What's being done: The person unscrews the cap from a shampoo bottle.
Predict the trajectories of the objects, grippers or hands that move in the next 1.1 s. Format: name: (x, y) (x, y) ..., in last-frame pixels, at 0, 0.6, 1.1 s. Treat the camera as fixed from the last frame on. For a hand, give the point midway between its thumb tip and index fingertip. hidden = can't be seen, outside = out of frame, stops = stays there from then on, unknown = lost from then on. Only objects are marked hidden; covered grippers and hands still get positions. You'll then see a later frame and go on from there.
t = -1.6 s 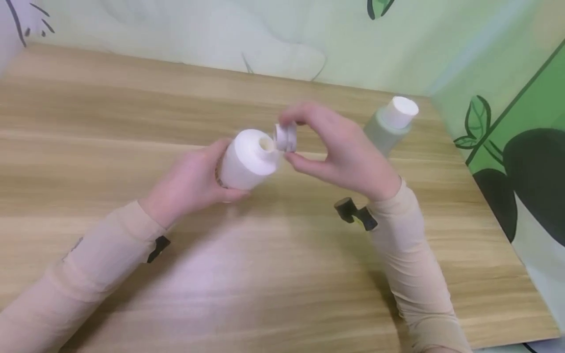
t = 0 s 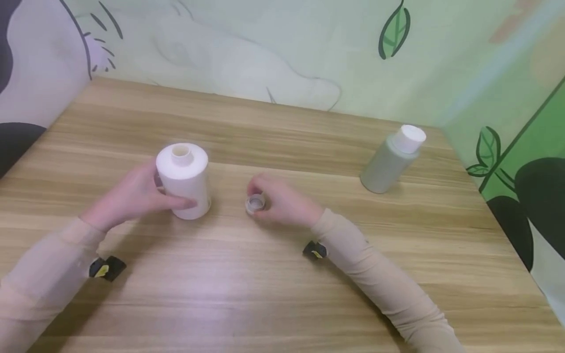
white shampoo bottle: (185, 181) (182, 180) (196, 198)
left hand: (197, 181) (185, 168) (242, 126)
right hand: (251, 204) (254, 204) (312, 156)

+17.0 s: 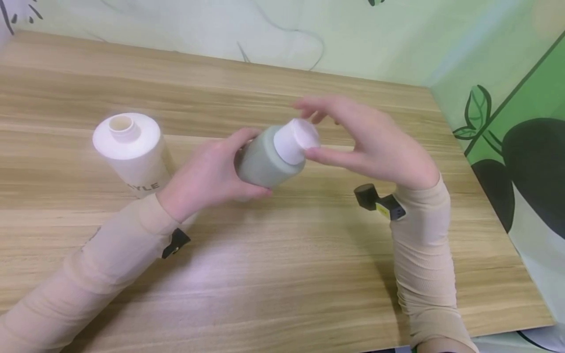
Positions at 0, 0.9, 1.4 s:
right hand: (298, 134) (293, 145) (298, 137)

